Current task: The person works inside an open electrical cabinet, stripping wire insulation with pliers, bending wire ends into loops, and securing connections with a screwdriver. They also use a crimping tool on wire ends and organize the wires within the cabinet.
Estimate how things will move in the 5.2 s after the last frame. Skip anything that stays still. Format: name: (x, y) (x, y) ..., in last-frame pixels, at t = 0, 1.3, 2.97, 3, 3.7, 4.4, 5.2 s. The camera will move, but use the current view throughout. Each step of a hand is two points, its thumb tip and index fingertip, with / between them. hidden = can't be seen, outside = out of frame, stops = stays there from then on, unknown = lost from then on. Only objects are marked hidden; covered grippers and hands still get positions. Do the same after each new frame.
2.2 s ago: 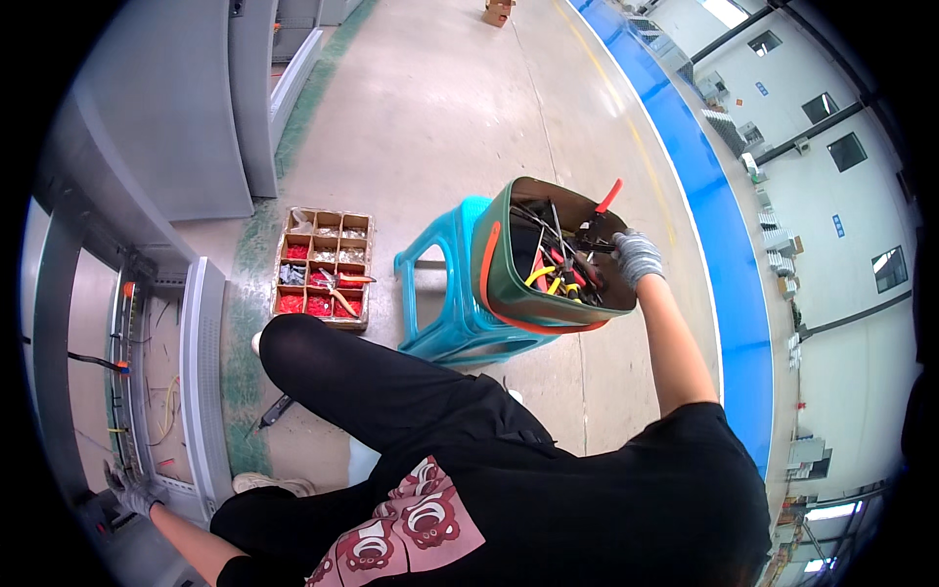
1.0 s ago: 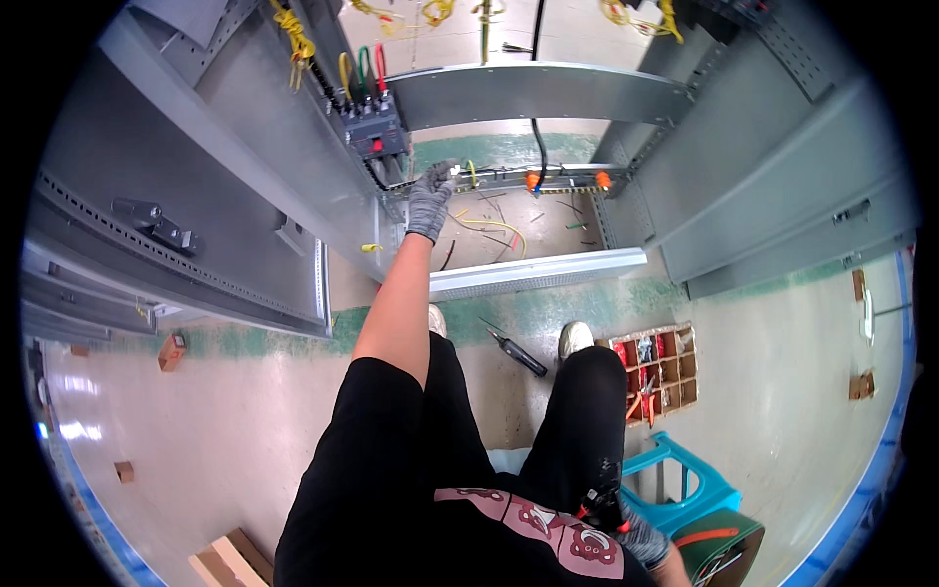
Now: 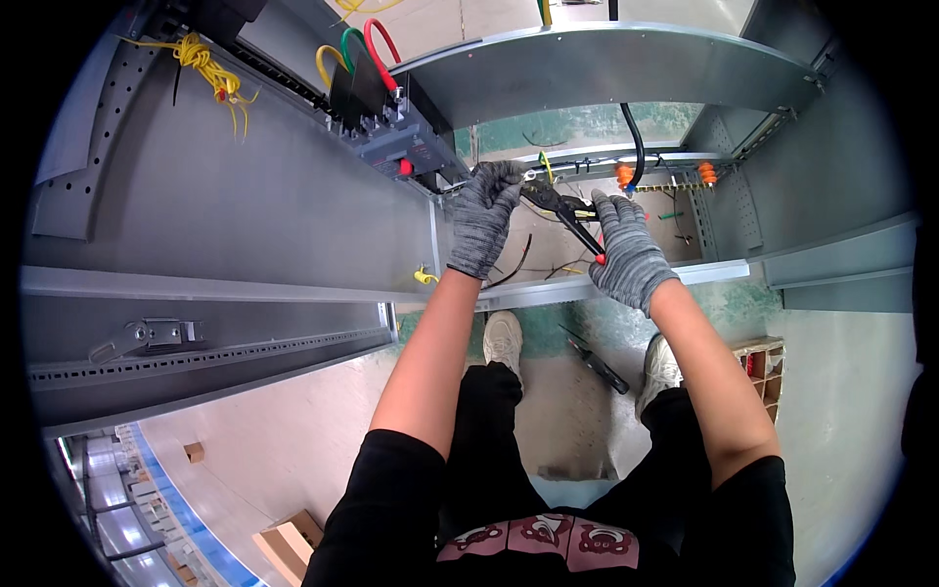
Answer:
left hand: (517, 188)/(517, 166) (507, 192)/(523, 166) (516, 197)/(519, 174) (515, 198)/(519, 175) (516, 209)/(519, 189) (524, 206)/(528, 186) (525, 204)/(536, 183)
right hand: (600, 259)/(602, 194) (610, 237)/(599, 193) (590, 243)/(587, 194) (589, 243)/(586, 194) (592, 241)/(581, 206) (595, 249)/(592, 210) (590, 253)/(597, 210)

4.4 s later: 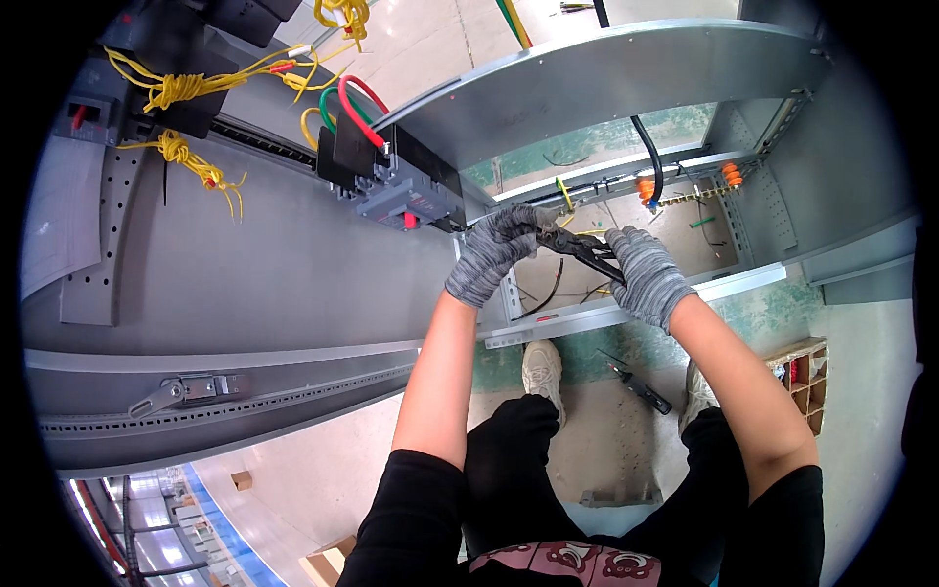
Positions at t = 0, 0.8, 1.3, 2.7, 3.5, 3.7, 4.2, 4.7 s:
red-handled crimping pliers: (584, 251) (586, 249) (589, 244) (606, 264) (599, 218) (582, 232) (598, 229) (593, 235)
yellow wire with ring terminal: hidden hidden hidden (504, 232) (532, 207) (523, 212) hidden hidden
left hand: (540, 241)/(544, 219) (542, 238)/(550, 215) (549, 237)/(558, 213) (564, 206)/(578, 221) (542, 217)/(524, 208) (535, 211)/(531, 198) (542, 206)/(544, 205) (542, 209)/(542, 208)
right hand: (621, 276)/(614, 235) (616, 281)/(619, 233) (622, 268)/(618, 238) (623, 296)/(633, 270) (613, 259)/(626, 243) (600, 267)/(612, 244) (631, 263)/(629, 232) (619, 271)/(624, 242)

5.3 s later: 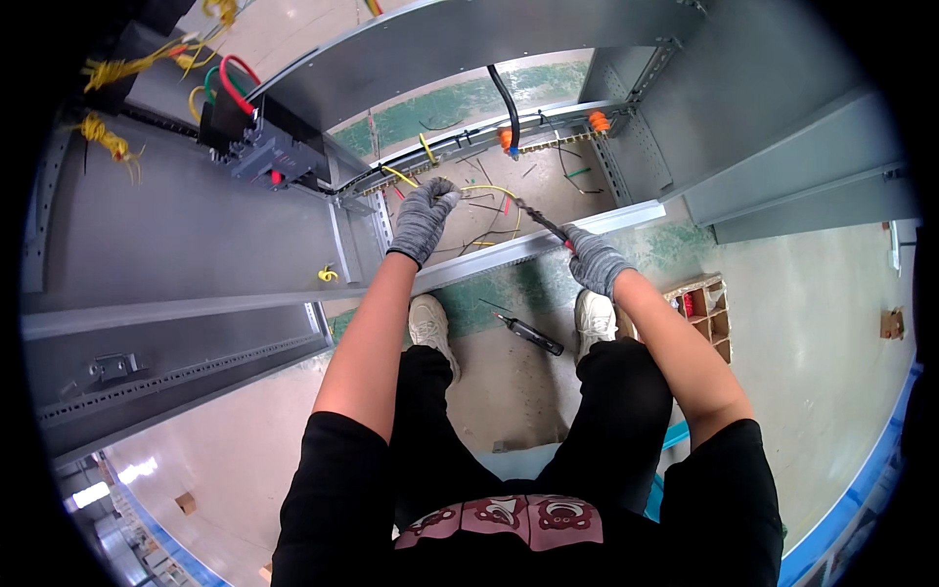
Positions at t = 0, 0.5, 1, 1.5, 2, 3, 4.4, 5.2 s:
red-handled crimping pliers: (547, 225) (587, 297) (582, 263) (582, 263) (582, 263) (582, 263) (572, 298) (614, 277)
yellow wire with ring terminal: (401, 176) (411, 201) stops
thin black wire: (565, 169) (565, 169) (551, 162) (550, 158) (573, 149) (581, 145) (589, 140) (580, 135)
left hand: (453, 196)/(452, 196) (535, 209)/(552, 193) (560, 182)/(562, 175) (566, 173)/(568, 167) (579, 166)/(577, 159) (586, 159)/(586, 143) (585, 153)/(592, 136) (583, 149)/(593, 130)
right hand: (574, 255)/(564, 227) (604, 314)/(596, 306) (663, 301)/(641, 268) (626, 193)/(615, 173) (612, 152)/(609, 147) (603, 153)/(599, 153) (599, 323)/(580, 279) (629, 311)/(628, 281)

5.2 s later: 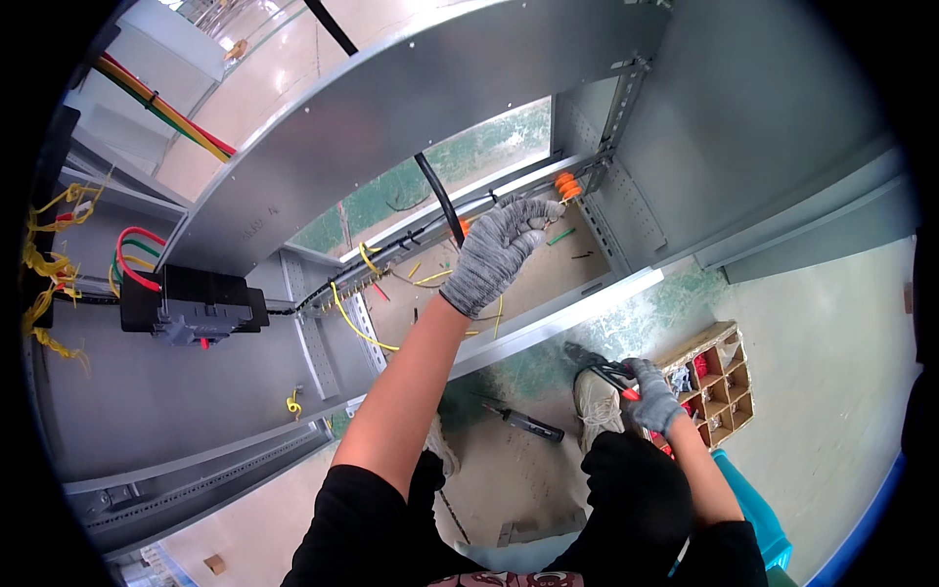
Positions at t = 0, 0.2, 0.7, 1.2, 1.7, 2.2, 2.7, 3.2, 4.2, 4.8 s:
red-handled crimping pliers: (605, 370) (646, 322) (587, 264) (583, 259) (584, 256) (584, 255) (586, 258) (588, 260) (579, 232) (581, 238)
thin black wire: (528, 227) (540, 222) (528, 225) (521, 228) (521, 226) (524, 225) (529, 225) (530, 226) (519, 202) (524, 206)
left hand: (541, 237)/(550, 209) (543, 235)/(552, 209) (536, 237)/(549, 211) (530, 238)/(544, 212) (529, 232)/(543, 209) (532, 234)/(549, 210) (531, 233)/(552, 211) (537, 235)/(556, 214) (538, 215)/(549, 192) (543, 220)/(552, 198)
right hand: (628, 397)/(626, 361) (639, 366)/(646, 311) (613, 323)/(627, 258) (606, 320)/(624, 245) (617, 303)/(624, 247) (615, 302)/(620, 255) (614, 304)/(619, 258) (616, 303)/(613, 258) (617, 269)/(613, 217) (612, 281)/(615, 229)

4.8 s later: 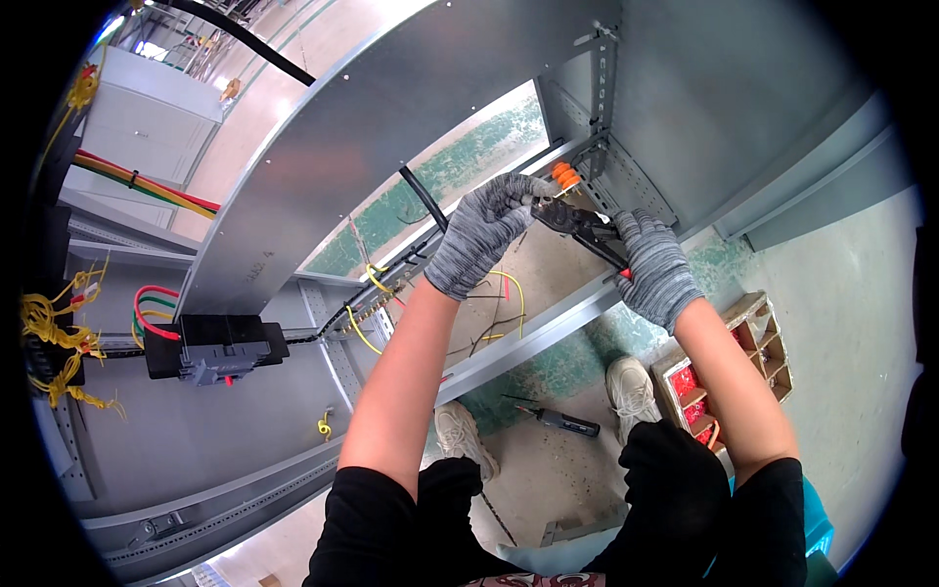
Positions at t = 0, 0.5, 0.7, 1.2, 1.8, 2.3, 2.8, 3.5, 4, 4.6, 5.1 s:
red-handled crimping pliers: (584, 229) (589, 225) (592, 233) (593, 247) (632, 290) (627, 351) (578, 367) stops
electric screwdriver: (566, 421) (566, 421) (566, 421) (566, 421) (566, 421) (566, 421) (566, 421) (557, 419) (551, 418) (536, 436) (517, 570)
thin black wire: (519, 204) (527, 205) (533, 206) (535, 207) (542, 221) (533, 261) (533, 261) (549, 239) (542, 248) stops
left hand: (537, 217)/(544, 192) (540, 216)/(555, 192) (545, 219)/(560, 189) (545, 231)/(550, 194) (550, 248)/(559, 224) (533, 528)/(548, 499) (541, 534)/(556, 504) (518, 502)/(513, 478) (424, 478)/(419, 456) (442, 455)/(436, 435) (474, 516)/(490, 483)
right hand: (625, 269)/(620, 213) (627, 259)/(622, 221) (619, 265)/(616, 227) (605, 274)/(614, 242) (645, 320)/(644, 295) (641, 360)/(625, 345) (569, 361)/(572, 358) (567, 249)/(573, 257) (574, 434)/(580, 411) (537, 424)/(537, 412) (532, 526)/(497, 525)

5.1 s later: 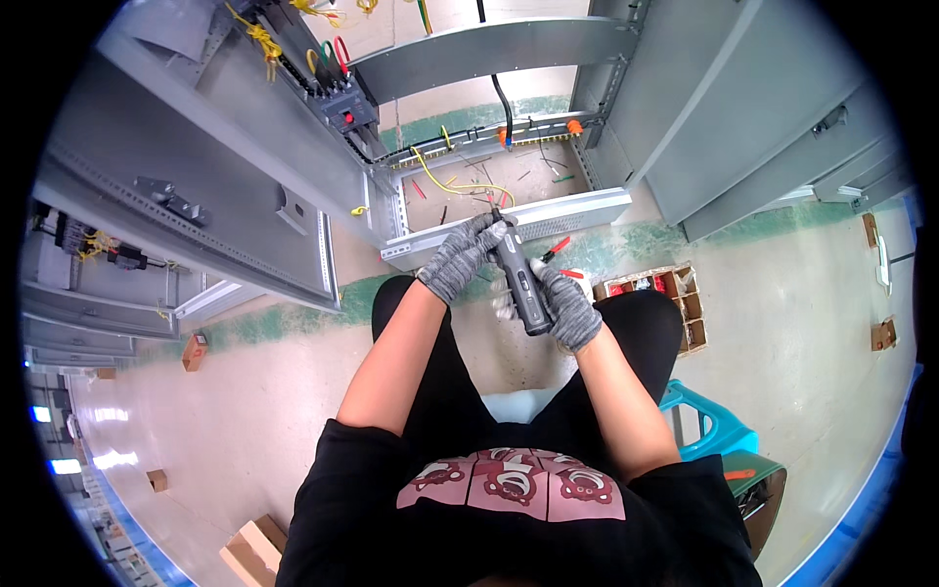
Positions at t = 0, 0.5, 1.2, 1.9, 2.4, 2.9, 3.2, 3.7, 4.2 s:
electric screwdriver: (519, 279) (539, 262) (558, 195) (550, 191) (545, 191) stops
thin black wire: (547, 160) (547, 160) (533, 149) (532, 148) stops
left hand: (502, 227)/(509, 223) (513, 208)/(519, 203) (532, 177)/(528, 170) (518, 158)/(523, 139) (518, 166)/(520, 155) (519, 163)/(519, 153) (522, 160)/(525, 155) (523, 153)/(531, 154) (523, 151)/(529, 153)
right hand: (530, 259)/(500, 267) (545, 271)/(535, 259) (558, 204)/(558, 203) (549, 204)/(549, 201) (541, 204)/(542, 200) (542, 206)/(545, 199) (541, 207)/(545, 201) stops

